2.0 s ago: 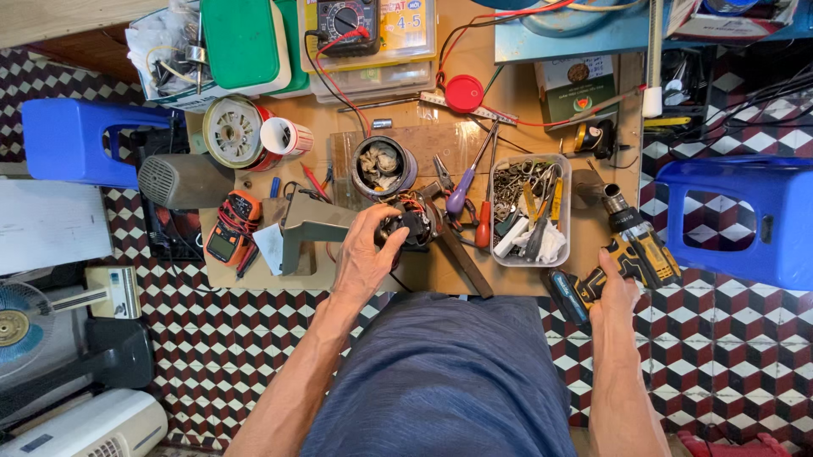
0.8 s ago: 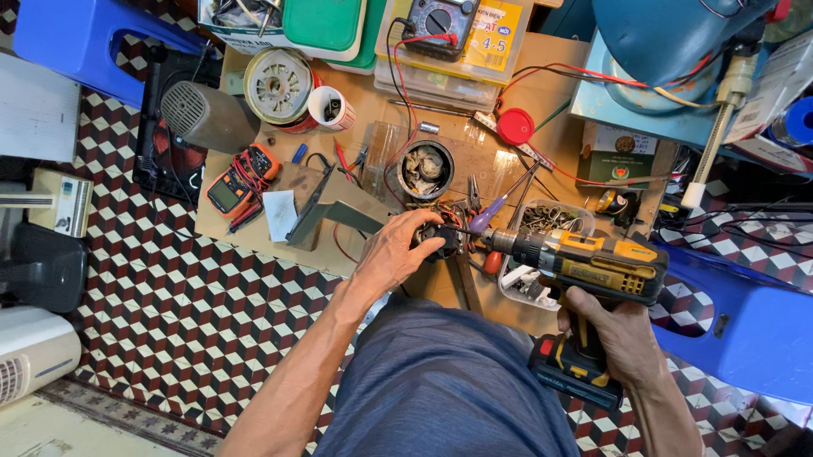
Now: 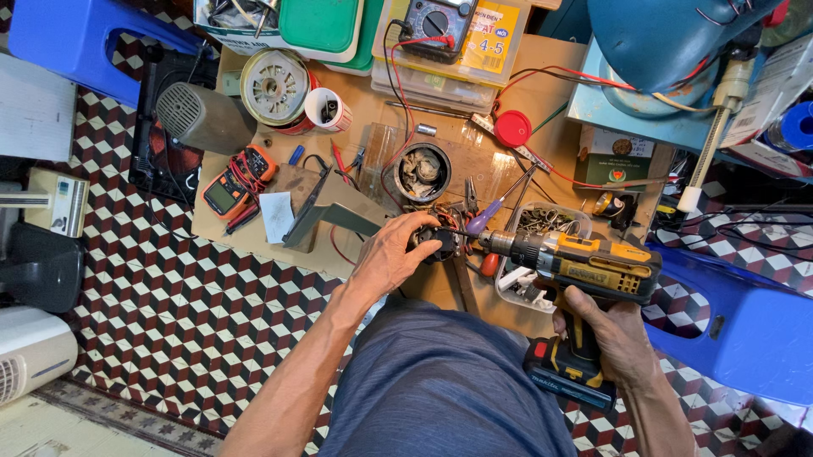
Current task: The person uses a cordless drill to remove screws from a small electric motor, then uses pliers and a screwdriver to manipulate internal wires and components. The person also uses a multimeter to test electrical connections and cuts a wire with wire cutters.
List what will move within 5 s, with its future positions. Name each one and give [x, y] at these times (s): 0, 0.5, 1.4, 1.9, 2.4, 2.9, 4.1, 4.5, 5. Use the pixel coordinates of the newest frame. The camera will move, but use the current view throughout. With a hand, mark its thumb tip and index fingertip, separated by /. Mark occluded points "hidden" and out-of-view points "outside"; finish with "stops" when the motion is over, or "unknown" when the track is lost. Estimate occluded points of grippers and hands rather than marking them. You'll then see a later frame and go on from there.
yellow and black cordless drill: [589, 268] [591, 263] [597, 237] [600, 236] [700, 331] [701, 415] [620, 340] stops
left hand: [437, 245]/[433, 225] [438, 247]/[434, 226] [439, 245]/[435, 224] [440, 245]/[436, 220] [442, 242]/[439, 217] [450, 250]/[450, 218] [452, 258]/[449, 226] [449, 257]/[447, 226] [444, 256]/[430, 230]
right hand: [570, 290]/[556, 282] [567, 288]/[554, 287] [569, 267]/[560, 280] [572, 268]/[562, 279] [669, 350]/[660, 320] [682, 411]/[668, 393] [581, 332]/[575, 334] [580, 331]/[575, 334] [587, 329]/[583, 328]

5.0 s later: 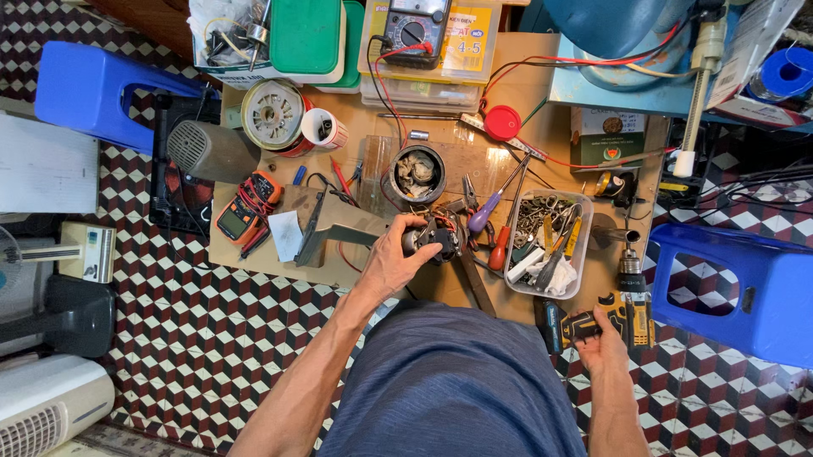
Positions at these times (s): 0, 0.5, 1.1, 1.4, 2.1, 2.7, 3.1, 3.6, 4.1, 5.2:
yellow and black cordless drill: [631, 317] [658, 338] [680, 297] [636, 261] [608, 250] [609, 250] [606, 245] [606, 245] [610, 250] [603, 234]
small electric motor on a grey bracket: [432, 239] [435, 245] [445, 251] [441, 249] stops
left hand: [436, 249]/[421, 226] [441, 254]/[414, 228] [441, 257]/[432, 240] stops
right hand: [598, 307]/[594, 308] [621, 332]/[621, 332] [645, 331]/[635, 297] [611, 298]/[602, 283] [589, 289]/[584, 286] [591, 289]/[584, 284] [586, 292]/[577, 291] [585, 284]/[571, 294] [596, 293]/[584, 292] [580, 288]/[576, 283]

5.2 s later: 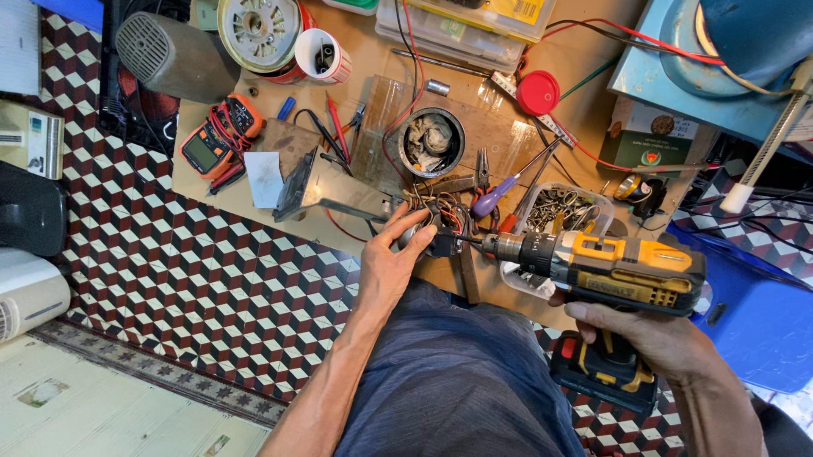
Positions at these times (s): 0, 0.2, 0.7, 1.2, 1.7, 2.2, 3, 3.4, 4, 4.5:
yellow and black cordless drill: [620, 269] [618, 261] [615, 256] [702, 351] [664, 398] [626, 335] stops
small electric motor on a grey bracket: [432, 226] [431, 227] [428, 228] [429, 232] [433, 227] [452, 243] [445, 238] [447, 236] [451, 243] [449, 243]
left hand: [433, 231]/[425, 213] [432, 232]/[426, 212] [429, 229]/[421, 208] [433, 253]/[414, 203] [436, 254]/[425, 204] [455, 262]/[458, 220] [454, 255]/[453, 225] [453, 253]/[454, 223] [444, 256]/[452, 210] [447, 252]/[453, 212]
right hand: [571, 310]/[566, 300] [572, 301]/[574, 294] [568, 300]/[579, 290] [644, 372]/[639, 349] [632, 387]/[637, 368] [587, 316]/[583, 313] [480, 306]/[509, 290] [477, 308]/[506, 292] [442, 251]/[479, 242] [442, 252]/[468, 242]

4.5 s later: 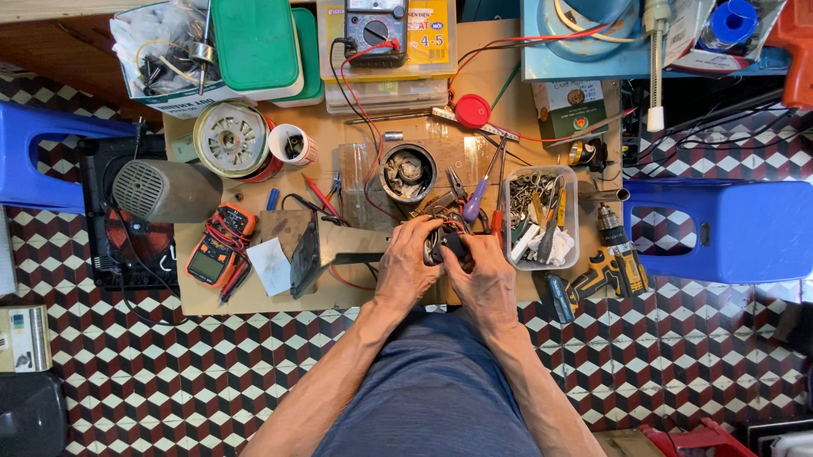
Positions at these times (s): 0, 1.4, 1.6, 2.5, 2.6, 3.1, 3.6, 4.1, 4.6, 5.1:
small electric motor on a grey bracket: [446, 245] [444, 244] [442, 244] [442, 241] [440, 246] [432, 246] [459, 286] [390, 202] [387, 185] [382, 177]
left hand: [447, 255]/[438, 221] [449, 260]/[444, 228] [447, 260]/[442, 231] [455, 261]/[437, 213] [454, 274]/[431, 217] [347, 284]/[308, 216] [350, 327]/[317, 255] [314, 315]/[246, 265] [338, 296]/[282, 273] [369, 301]/[319, 271]
right hand: [444, 253]/[460, 236] [457, 268]/[468, 249] [461, 265]/[467, 248] [473, 249]/[462, 246] [461, 242]/[451, 242] [446, 240]/[438, 243] [476, 282]/[470, 281] [419, 228]/[418, 197] [408, 208]/[431, 174] [408, 198]/[432, 165]

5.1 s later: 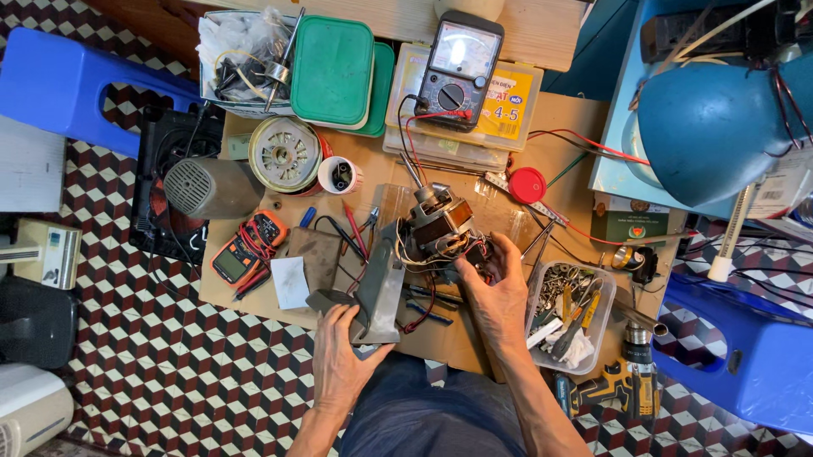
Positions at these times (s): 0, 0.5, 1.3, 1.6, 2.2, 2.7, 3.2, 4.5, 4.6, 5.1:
small electric motor on a grey bracket: [438, 231] [450, 227] [473, 223] [473, 231] [483, 219] [490, 212] [483, 212] [477, 223] stops
left hand: [391, 345]/[352, 305] [455, 255]/[454, 225] [467, 237]/[466, 222] [483, 216]/[484, 210] [484, 224]/[488, 213] [481, 227]/[498, 194] [483, 235]/[484, 216] [397, 200]/[404, 179] [401, 203]/[403, 175] [409, 199]/[409, 179]
right hand: [459, 264]/[492, 234] [458, 263]/[484, 224] [529, 253]/[541, 236] [536, 248]/[539, 242] [513, 241]/[517, 232] [517, 229]/[518, 212] [585, 283]/[584, 279] [563, 323]/[554, 321] [572, 323]/[570, 319] [592, 308]/[594, 306]

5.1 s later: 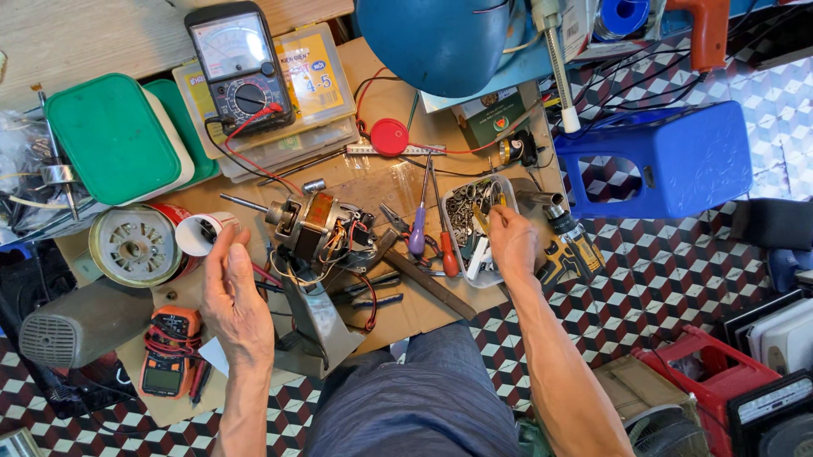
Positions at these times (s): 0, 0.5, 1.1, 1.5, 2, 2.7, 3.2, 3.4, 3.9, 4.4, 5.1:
metal tweezers: hidden hidden hidden hidden hidden hidden [443, 284] [466, 266] [456, 271] [404, 212] [371, 200]
left hand: [236, 252]/[232, 227] [247, 250]/[241, 227] [256, 248]/[245, 225] [259, 250]/[245, 226] [255, 257]/[240, 231] [257, 264]/[244, 237] [271, 269]/[258, 243] [336, 283]/[330, 258] [419, 292]/[421, 266] [357, 259]/[307, 205] [354, 250]/[309, 207]
right hand: [495, 214]/[497, 209] [489, 210]/[487, 208] [471, 241]/[476, 229] [488, 230]/[498, 228] [494, 227]/[502, 218] [453, 282]/[451, 271] [464, 288]/[462, 287] [498, 286]/[504, 288] [442, 292]/[433, 265] [376, 226]/[369, 208] [363, 222]/[359, 203]

